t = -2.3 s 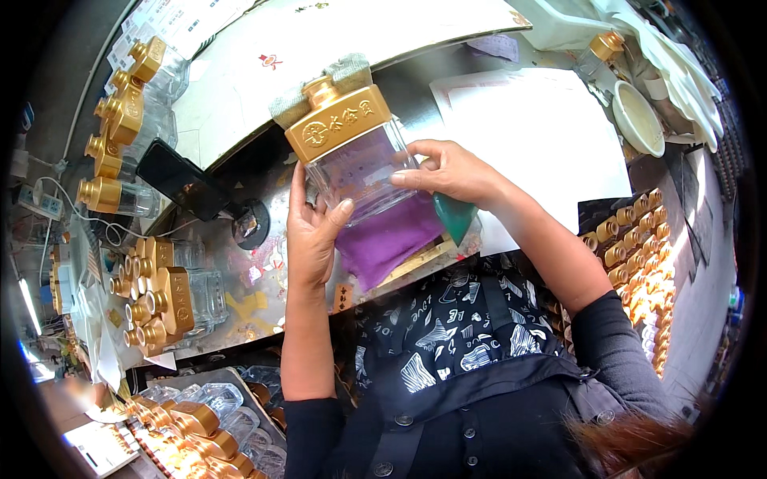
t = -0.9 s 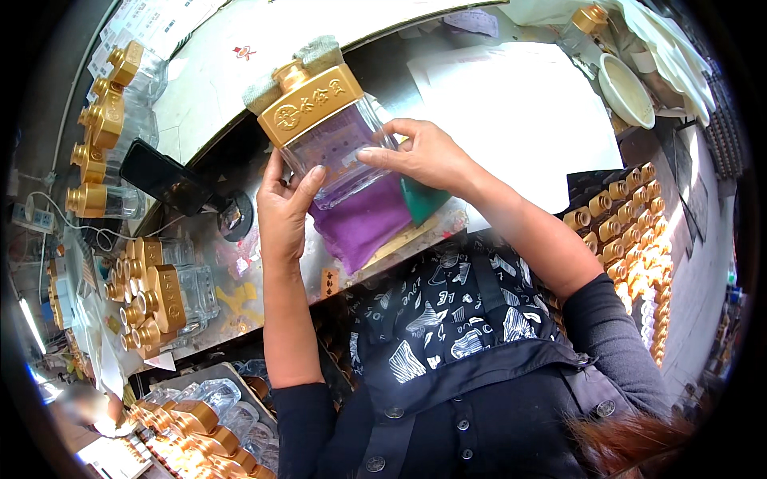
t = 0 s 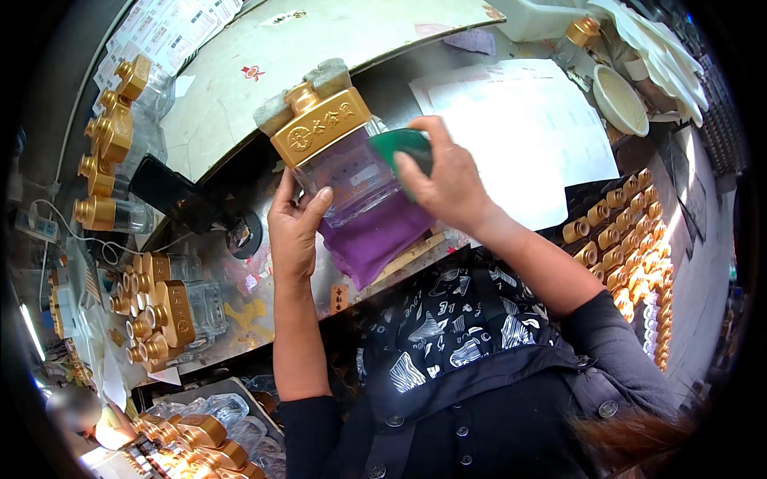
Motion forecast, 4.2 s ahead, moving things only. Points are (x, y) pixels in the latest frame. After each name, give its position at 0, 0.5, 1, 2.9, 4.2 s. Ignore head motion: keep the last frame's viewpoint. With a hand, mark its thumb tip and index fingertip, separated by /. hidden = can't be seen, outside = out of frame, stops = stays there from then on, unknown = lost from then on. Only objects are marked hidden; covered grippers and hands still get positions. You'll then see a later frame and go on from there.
gold-topped glass bottle: (334, 152) (334, 146) (334, 146) outside outside
gold-topped glass bottle: (146, 84) (146, 84) (146, 84) (146, 68) (335, 168)
green plastic scraper: (403, 151) hidden hidden outside (540, 235)
left hand: (329, 190)/(300, 158) (242, 210)/(249, 183) (241, 129)/(250, 105) (120, 60)/(122, 62) (271, 114)/(276, 99)
right hand: (402, 157)/(413, 130) (375, 234)/(363, 228) (350, 203)/(328, 191) outside (515, 186)/(506, 168)

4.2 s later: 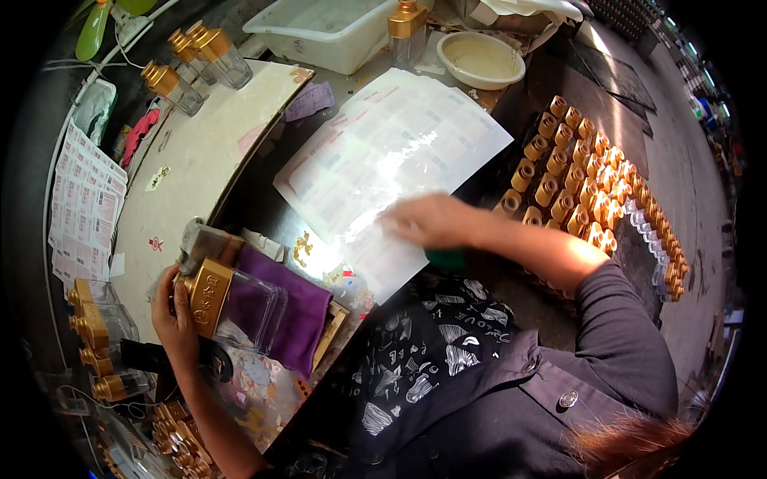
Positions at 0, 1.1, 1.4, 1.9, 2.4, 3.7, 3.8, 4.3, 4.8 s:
gold-topped glass bottle: (174, 89) (174, 89) (174, 89) (174, 89) (174, 89) (174, 98) (172, 99) (158, 113) (160, 110)
green plastic scraper: (446, 255) (497, 236) (487, 224) (506, 215) (437, 192) (478, 174) stops
small clear decal: hidden (440, 173) (467, 180) (451, 167) (346, 136) (415, 124) stops
left hand: (177, 285)/(175, 268) (188, 350)/(172, 334) (187, 357)/(171, 339) (202, 359)/(181, 344) (154, 317)/(126, 297) (153, 67)/(147, 77) (152, 70)/(147, 77) (130, 88)/(134, 84) (138, 89)/(134, 96)
right hand: (397, 227)/(384, 213) (476, 195)/(453, 178) (475, 184)/(466, 183) (475, 183)/(455, 176) (385, 163)/(352, 146) (446, 148)/(421, 133) stops

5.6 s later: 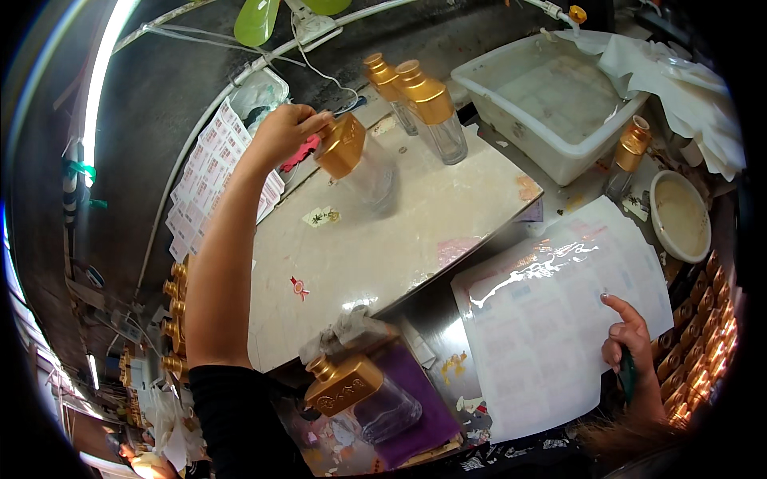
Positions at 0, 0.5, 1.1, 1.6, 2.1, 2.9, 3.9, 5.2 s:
gold-topped glass bottle: (356, 162) (353, 148) (353, 141) (335, 199) (344, 175) (350, 143) stops
green plastic scraper: (628, 372) (627, 373) (626, 373) (616, 396) (613, 398) (634, 375) (636, 366) (633, 362)
small clear decal: (604, 293) (606, 297) (604, 295) (592, 314) (591, 319) (615, 296) (617, 289) (613, 286)
left hand: (331, 118)/(321, 132) (338, 101)/(317, 116) (323, 108)/(320, 120) (292, 135)/(297, 157) (305, 135)/(305, 149) (410, 74)/(417, 60) (368, 65)/(360, 64) (366, 67)/(360, 69)
right hand: (617, 332)/(604, 300) (617, 333)/(606, 302) (615, 330)/(604, 298) (603, 358)/(592, 320) (602, 362)/(591, 326) (626, 335)/(614, 302) (628, 328)/(617, 296) (623, 324)/(612, 293)

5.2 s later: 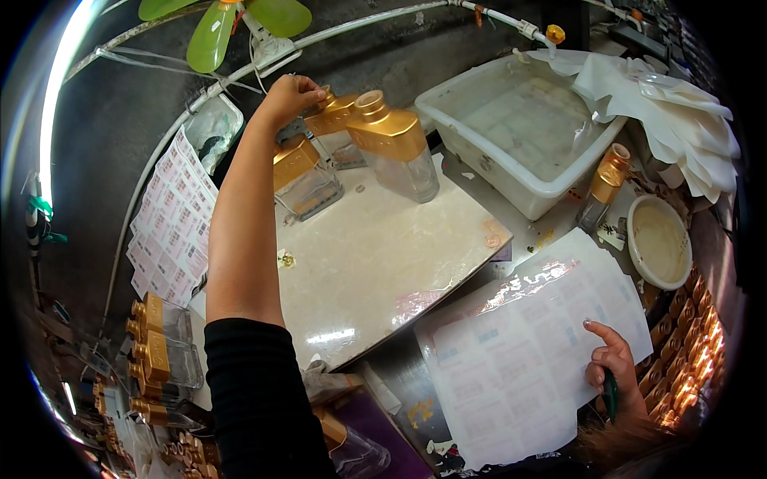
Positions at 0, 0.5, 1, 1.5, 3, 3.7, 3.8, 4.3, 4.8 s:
gold-topped glass bottle: (351, 448) (351, 448) (351, 448) (351, 448) (323, 425) (273, 468) (273, 466) (282, 478) outside
gold-topped glass bottle: (338, 129) (341, 131) (302, 79) (171, 361) outside (342, 467) (338, 446) outside outside
green plastic scraper: (610, 394) (607, 393) (606, 406) (584, 464) outside (394, 452) (392, 428) (419, 477) outside
small clear decal: (587, 321) (584, 320) (585, 332) (547, 395) (352, 442) (329, 373) (338, 351) (310, 436) outside
left hand: (323, 95)/(318, 97) (338, 90)/(328, 97) (268, 42)/(261, 55) (46, 289)/(75, 281) (286, 405)/(284, 392) (241, 458)/(237, 451) (240, 455)/(235, 446) outside/(259, 470) outside
right hand: (598, 359)/(586, 328) (596, 358)/(584, 327) (596, 373)/(583, 338) (561, 434)/(545, 394) outside/(369, 428) (333, 435)/(344, 363) (332, 411)/(350, 342) (347, 461)/(319, 434) outside

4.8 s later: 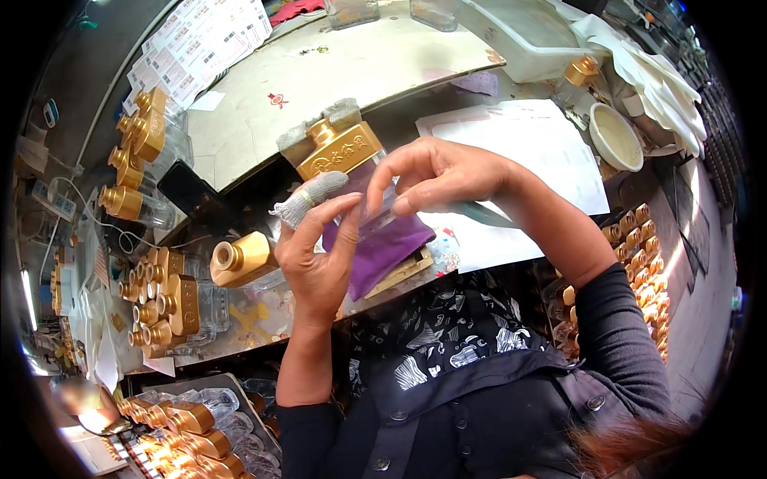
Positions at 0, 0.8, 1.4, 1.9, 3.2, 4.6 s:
green plastic scraper: (482, 214) (485, 211) (436, 224) (472, 204) (411, 235) (422, 233)
small clear decal: (369, 216) (342, 182) (345, 181) (372, 194) (338, 175) (350, 177)
left hand: (356, 214)/(351, 197) (329, 196)/(331, 181) (328, 190)/(323, 178) (370, 202)/(366, 184) (314, 174)/(325, 158) (328, 182)/(319, 165)
right hand: (402, 214)/(377, 213) (402, 198)/(363, 189) (360, 177)/(365, 182) (385, 186)/(382, 177) (351, 179)/(347, 183) (365, 180)/(365, 178)

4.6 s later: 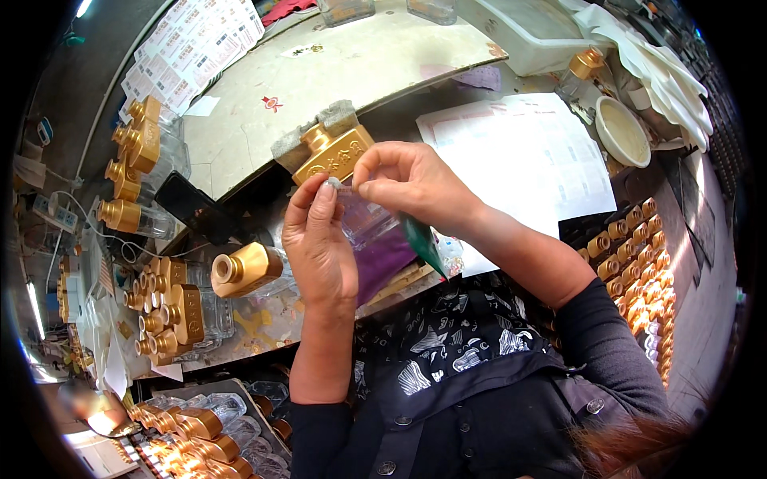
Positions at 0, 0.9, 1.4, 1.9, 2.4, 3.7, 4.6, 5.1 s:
green plastic scraper: (422, 243) (412, 254) (410, 252) (409, 250) (407, 252) (396, 156) (398, 152) (426, 154)
small clear decal: (345, 187) (343, 187) (341, 183) (348, 183) (349, 182) (305, 139) (322, 141) hidden
left hand: (322, 193)/(314, 174) (322, 191)/(316, 174) (324, 189)/(317, 175) (326, 190)/(318, 176) (328, 190)/(320, 175) (284, 149)/(297, 139) (312, 150)/(309, 144) (299, 152)/(308, 146)
right hand: (361, 190)/(361, 187) (367, 202)/(370, 186) (367, 193)/(367, 188) (367, 191)/(370, 179) (365, 191)/(370, 183) (320, 130)/(327, 134) (340, 133)/(345, 133) (353, 130)/(355, 128)

